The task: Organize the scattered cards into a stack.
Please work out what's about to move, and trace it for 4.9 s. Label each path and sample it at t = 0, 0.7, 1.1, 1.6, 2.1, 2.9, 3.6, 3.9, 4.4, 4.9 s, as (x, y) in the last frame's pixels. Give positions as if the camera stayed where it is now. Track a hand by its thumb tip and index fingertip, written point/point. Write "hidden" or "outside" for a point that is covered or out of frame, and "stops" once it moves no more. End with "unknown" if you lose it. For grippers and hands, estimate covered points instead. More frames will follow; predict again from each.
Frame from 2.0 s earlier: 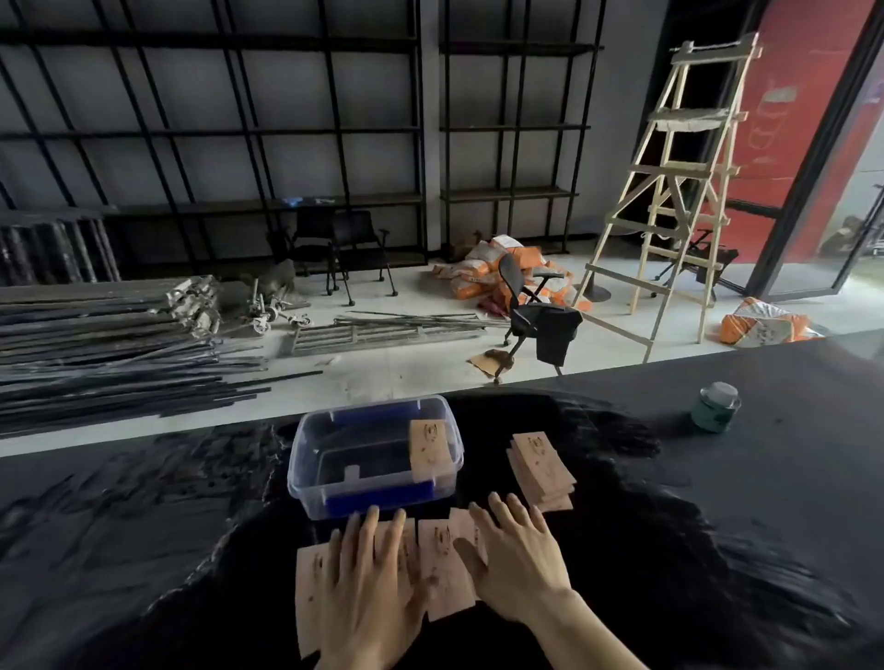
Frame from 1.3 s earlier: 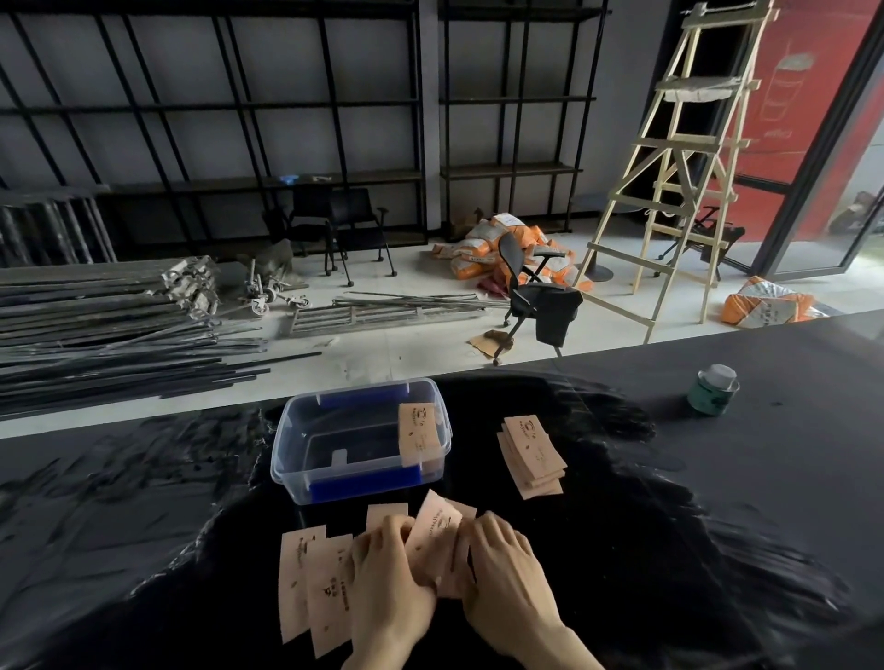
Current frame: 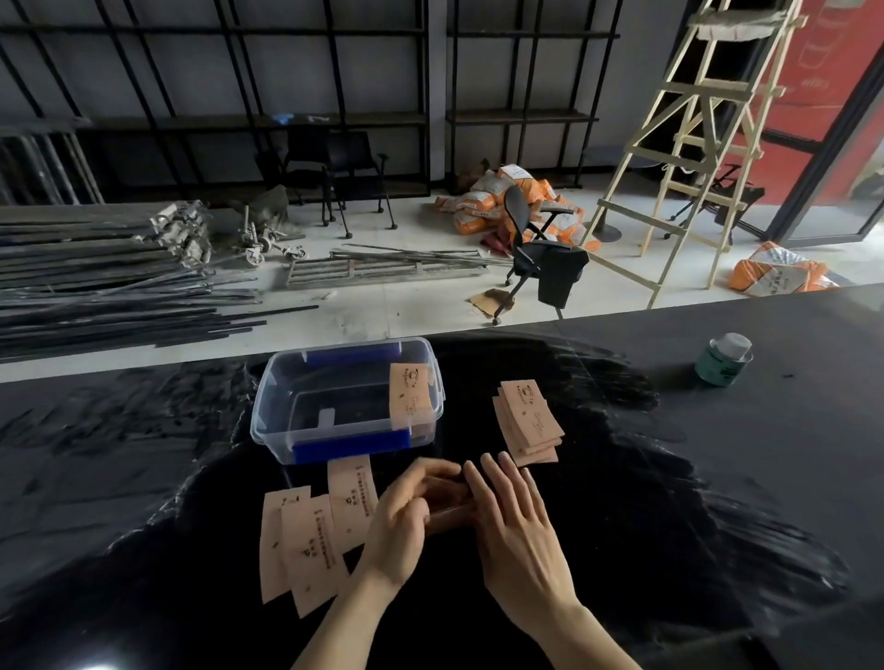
stack of brown cards: (450, 508) (439, 517) (440, 517) (429, 512) (392, 517) (405, 509) (381, 516) (380, 518) (385, 511) (400, 493)
brown printed card: (352, 500) (356, 489) (396, 489) hidden hidden hidden hidden hidden hidden hidden
brown printed card: (314, 553) (314, 553) (314, 553) (314, 553) (314, 526) hidden hidden hidden hidden hidden
brown printed card: (276, 541) (276, 541) (276, 541) (276, 541) (276, 541) (276, 541) (284, 523) (314, 491) hidden hidden
left hand: (425, 498)/(459, 477) (389, 507)/(353, 467) (391, 502)/(401, 466) (412, 483)/(418, 466) (332, 515)/(303, 475) (382, 499)/(377, 458) (315, 521)/(265, 496) (314, 515)/(307, 463) (351, 500)/(354, 459) (400, 508)/(402, 476)
right hand: (467, 527)/(473, 463) (463, 525)/(462, 477) (464, 524)/(461, 473) (440, 530)/(442, 466) (414, 524)/(419, 476) (410, 531)/(417, 475) (401, 526)/(399, 481) (402, 530)/(401, 483) (400, 526)/(405, 474) (398, 515)/(411, 448)

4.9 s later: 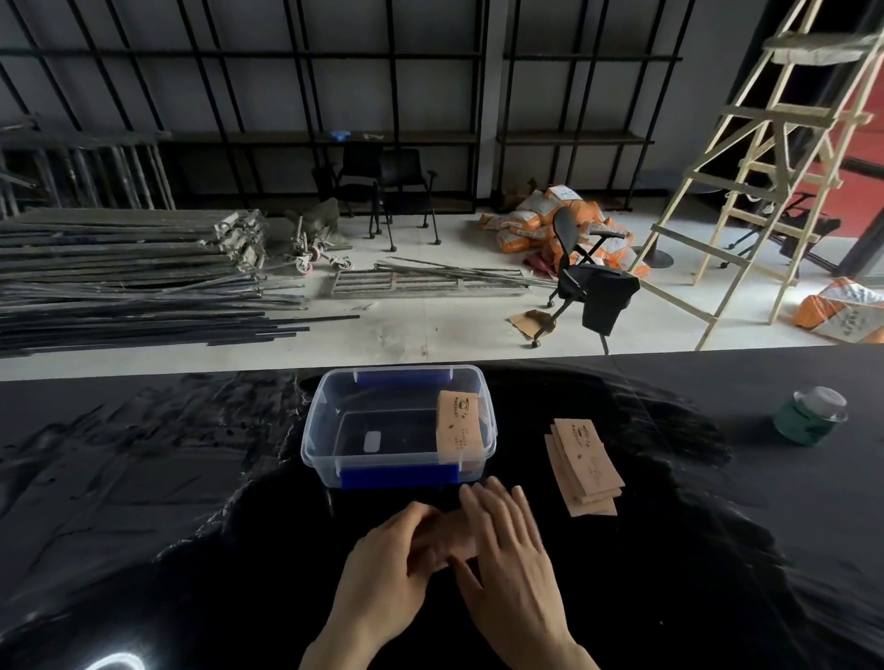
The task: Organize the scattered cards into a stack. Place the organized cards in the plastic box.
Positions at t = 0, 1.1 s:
stack of brown cards: (447, 536) (591, 457)
loose pile of brown cards: (584, 466) (596, 492)
left hand: (447, 552)/(451, 518) (575, 454)/(542, 460)
right hand: (443, 559)/(461, 487) (612, 454)/(610, 458)

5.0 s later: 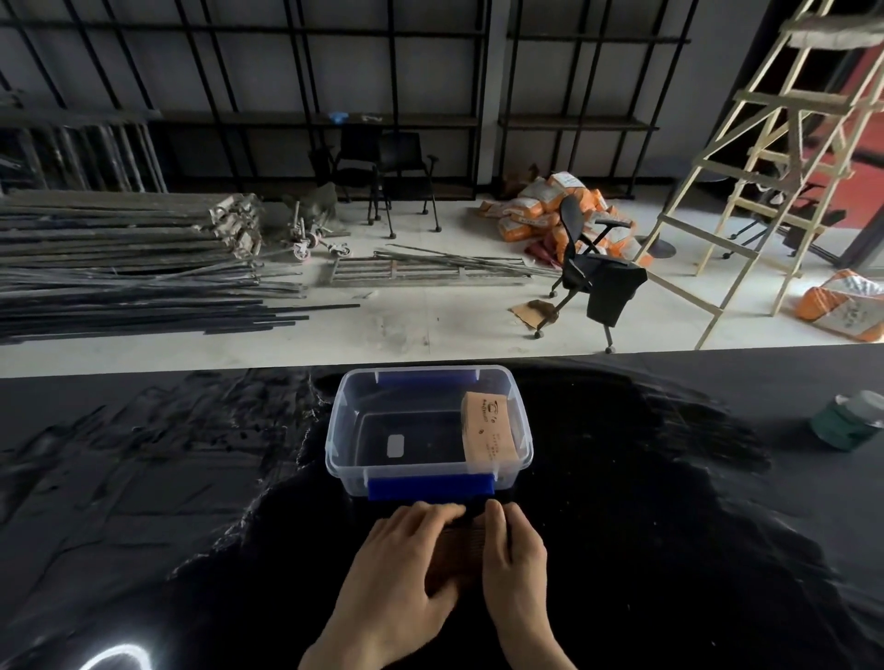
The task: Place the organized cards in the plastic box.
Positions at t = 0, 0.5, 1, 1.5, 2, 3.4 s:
stack of brown cards: (460, 550) (448, 494) (374, 463) (399, 425) (441, 468) (455, 477)
clear plastic box with blue latches: (428, 431) (428, 431) (429, 433) (438, 470) (427, 474) (427, 474)
left hand: (471, 575)/(473, 507) (461, 529)/(433, 492) (371, 451)/(363, 445) (395, 411)/(383, 409) (445, 453)/(398, 449) (456, 446)/(424, 452)
right hand: (490, 506)/(475, 530) (452, 518)/(469, 480) (418, 463)/(434, 408) (407, 596)/(417, 527) (567, 482)/(577, 438) (554, 486)/(568, 448)

